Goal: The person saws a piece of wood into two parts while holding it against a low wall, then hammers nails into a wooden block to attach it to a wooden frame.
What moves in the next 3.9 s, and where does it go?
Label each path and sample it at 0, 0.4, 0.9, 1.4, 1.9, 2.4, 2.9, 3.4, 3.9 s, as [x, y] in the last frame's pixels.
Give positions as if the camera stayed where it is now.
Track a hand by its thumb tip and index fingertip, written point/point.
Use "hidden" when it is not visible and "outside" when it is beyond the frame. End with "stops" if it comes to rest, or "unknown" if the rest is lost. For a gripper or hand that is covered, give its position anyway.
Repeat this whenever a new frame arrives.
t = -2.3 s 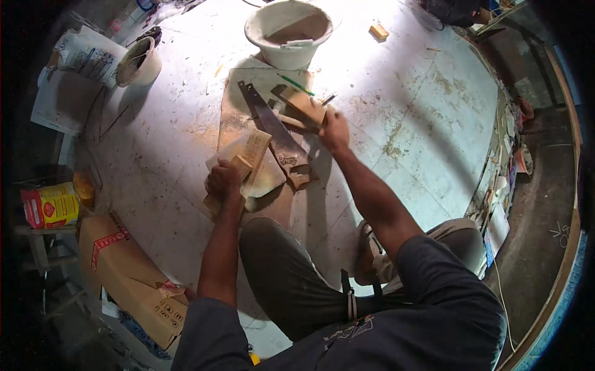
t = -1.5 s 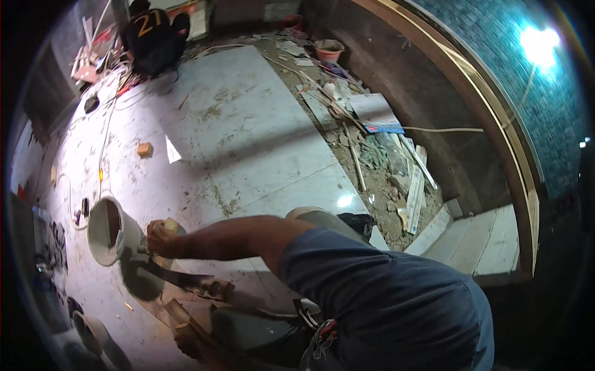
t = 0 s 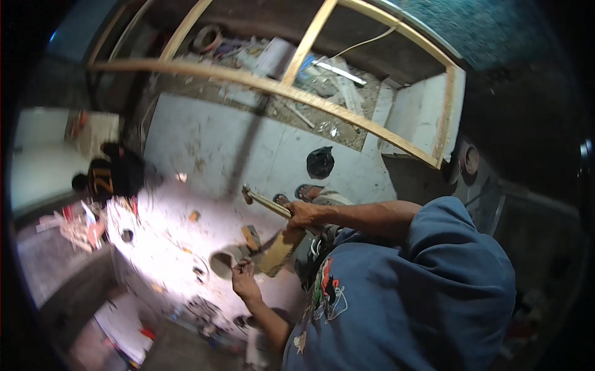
wooden-handled hammer: [270, 204] [314, 194] [368, 229] [348, 210] [377, 203] hidden hidden hidden hidden
short wooden block: [280, 250] [299, 227] [304, 160] [324, 143] [335, 123] stops
left hand: [237, 266]/[247, 260] [299, 241]/[293, 221] [296, 170]/[294, 156] [316, 150]/[322, 138] [327, 125]/[335, 119] [331, 151]/[331, 150] [320, 161]/[322, 159] [321, 160]/[320, 157] [341, 123]/[342, 123]
right hand: [290, 229]/[290, 220] [307, 216]/[312, 216] [359, 221]/[357, 227] [343, 207]/[337, 209] [361, 219]/[357, 215] [373, 208]/[368, 200] [369, 206]/[368, 197] [366, 201]/[361, 194] [366, 179]/[362, 175]

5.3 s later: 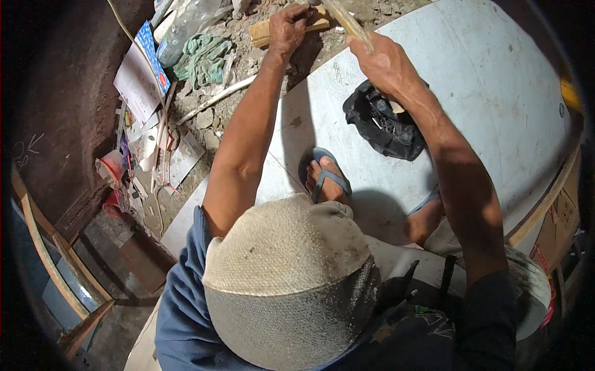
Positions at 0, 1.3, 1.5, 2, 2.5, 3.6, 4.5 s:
wooden-handled hammer: [351, 28] [360, 22] [429, 46] [472, 40] [452, 39] [406, 27] [319, 26]
short wooden block: [288, 26] [305, 21] [313, 20] [288, 26] stops
metal nail: [312, 12] [317, 13] [325, 11] [311, 14] [311, 14] [311, 14] hidden
metal nail: hidden hidden hidden hidden hidden [269, 36] [274, 20]
left hand: [308, 18]/[306, 8] [298, 35]/[288, 13] [314, 25]/[298, 2] [378, 127]/[381, 125] [371, 124]/[380, 119] [263, 29]/[264, 24] [272, 23]/[273, 17]
right hand: [353, 42]/[367, 49] [361, 37]/[374, 44] outside/[415, 14] [468, 45]/[470, 69] [444, 48]/[451, 66] [407, 48]/[419, 65] [320, 43]/[335, 52]

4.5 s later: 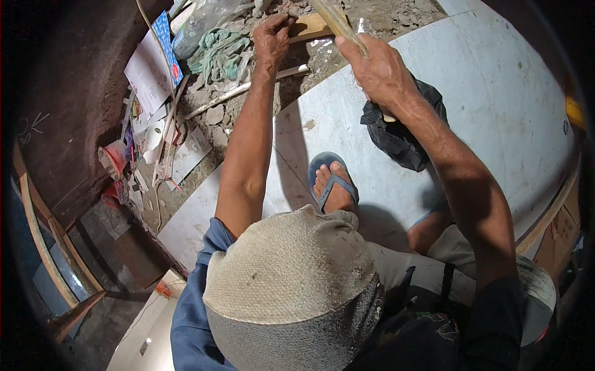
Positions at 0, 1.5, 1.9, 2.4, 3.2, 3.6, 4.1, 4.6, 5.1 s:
wooden-handled hammer: [341, 28] [364, 22] [362, 3] [489, 36] [570, 130] hidden hidden hidden hidden
short wooden block: [305, 28] [303, 26] [300, 27] [310, 12] [571, 171] hidden hidden hidden hidden
left hand: [290, 23]/[290, 17] [291, 41]/[279, 18] [287, 45]/[275, 22] [274, 29]/[285, 31] [503, 247]/[485, 178] unknown
right hand: [342, 45]/[354, 56] [330, 30]/[343, 12] [324, 1]/outside [470, 11]/[471, 31] [563, 171]/[552, 164] unknown

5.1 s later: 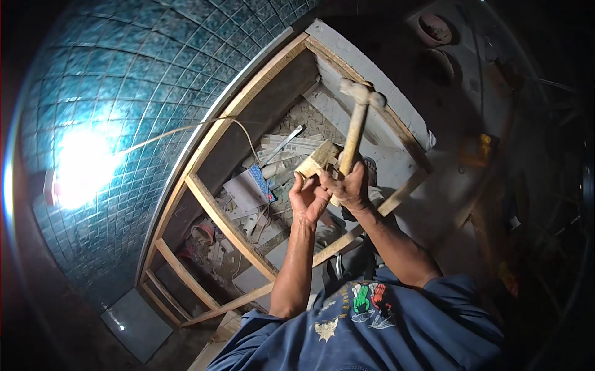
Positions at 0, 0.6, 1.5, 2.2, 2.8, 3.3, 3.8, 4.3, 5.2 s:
wooden-handled hammer: [353, 137] [329, 129] [330, 128] [331, 125] [333, 126] [331, 125] [327, 109] [320, 106] [304, 95]
short wooden block: [317, 160] [293, 71] [291, 68] [297, 59] [290, 66] [296, 62] stops
left hand: [292, 172]/[315, 164] [286, 82]/[294, 77] [297, 73]/[301, 65] [294, 68]/[300, 64] stops
right hand: [319, 172]/[335, 166] [317, 143]/[316, 149] [333, 133]/[317, 134] [332, 129]/[318, 134] [338, 128]/[321, 130] [335, 127]/[319, 129] [331, 111]/[315, 112] [325, 108]/[307, 110] [305, 96]/[290, 104]

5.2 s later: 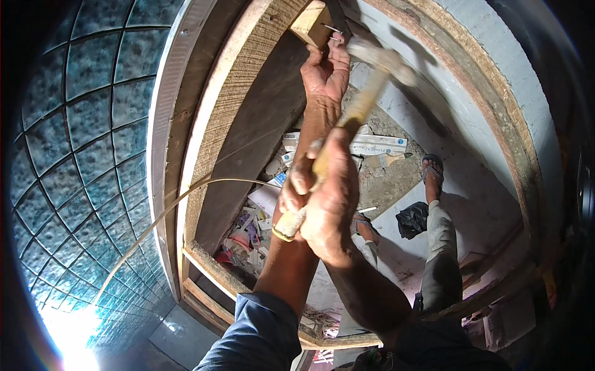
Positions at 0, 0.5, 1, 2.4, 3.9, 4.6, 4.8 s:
wooden-handled hammer: [351, 121] [389, 145] [388, 147] [400, 152] [340, 102] [394, 141] [366, 133]
metal nail: [331, 28] [333, 31] [320, 26] stops
left hand: [310, 43]/[322, 34] [310, 43]/[319, 35] [307, 43]/[316, 34] [310, 40]/[327, 29] [280, 41]/[275, 22] [261, 22]/outside [251, 22]/outside
right hand: [355, 127]/[318, 148] [398, 145]/[355, 151] [395, 134]/[352, 144] [376, 128]/[333, 139] [352, 103]/[318, 117] [398, 160]/[347, 148] [371, 149]/[328, 137]

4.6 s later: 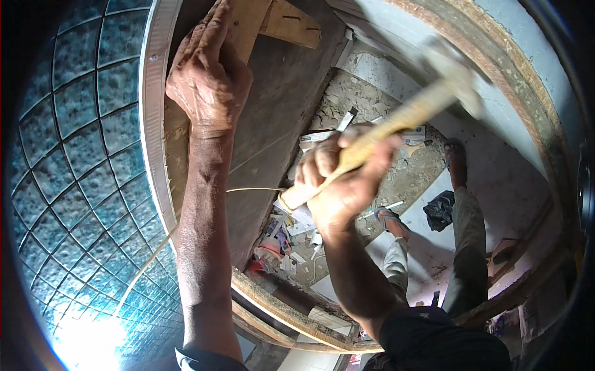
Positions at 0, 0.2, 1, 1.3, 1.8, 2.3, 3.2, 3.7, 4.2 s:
wooden-handled hammer: [395, 125] [361, 120] [383, 139] [323, 102] [398, 157] [296, 79] [344, 110] [343, 93] [413, 138]
left hand: [229, 29]/outside [220, 31]/[237, 3] [223, 34]/[237, 5] [241, 36]/[233, 8] [222, 31]/[235, 3] [227, 30]/outside [254, 26]/[230, 5] [251, 29]/[228, 2] [248, 25]/outside
right hand: [403, 145]/[344, 140] [371, 138]/[320, 132] [394, 150]/[334, 133] [336, 117]/[289, 124] [392, 156]/[344, 136] [314, 105]/[283, 118] [359, 115]/[318, 135] [358, 100]/[322, 109] [393, 121]/[353, 112]

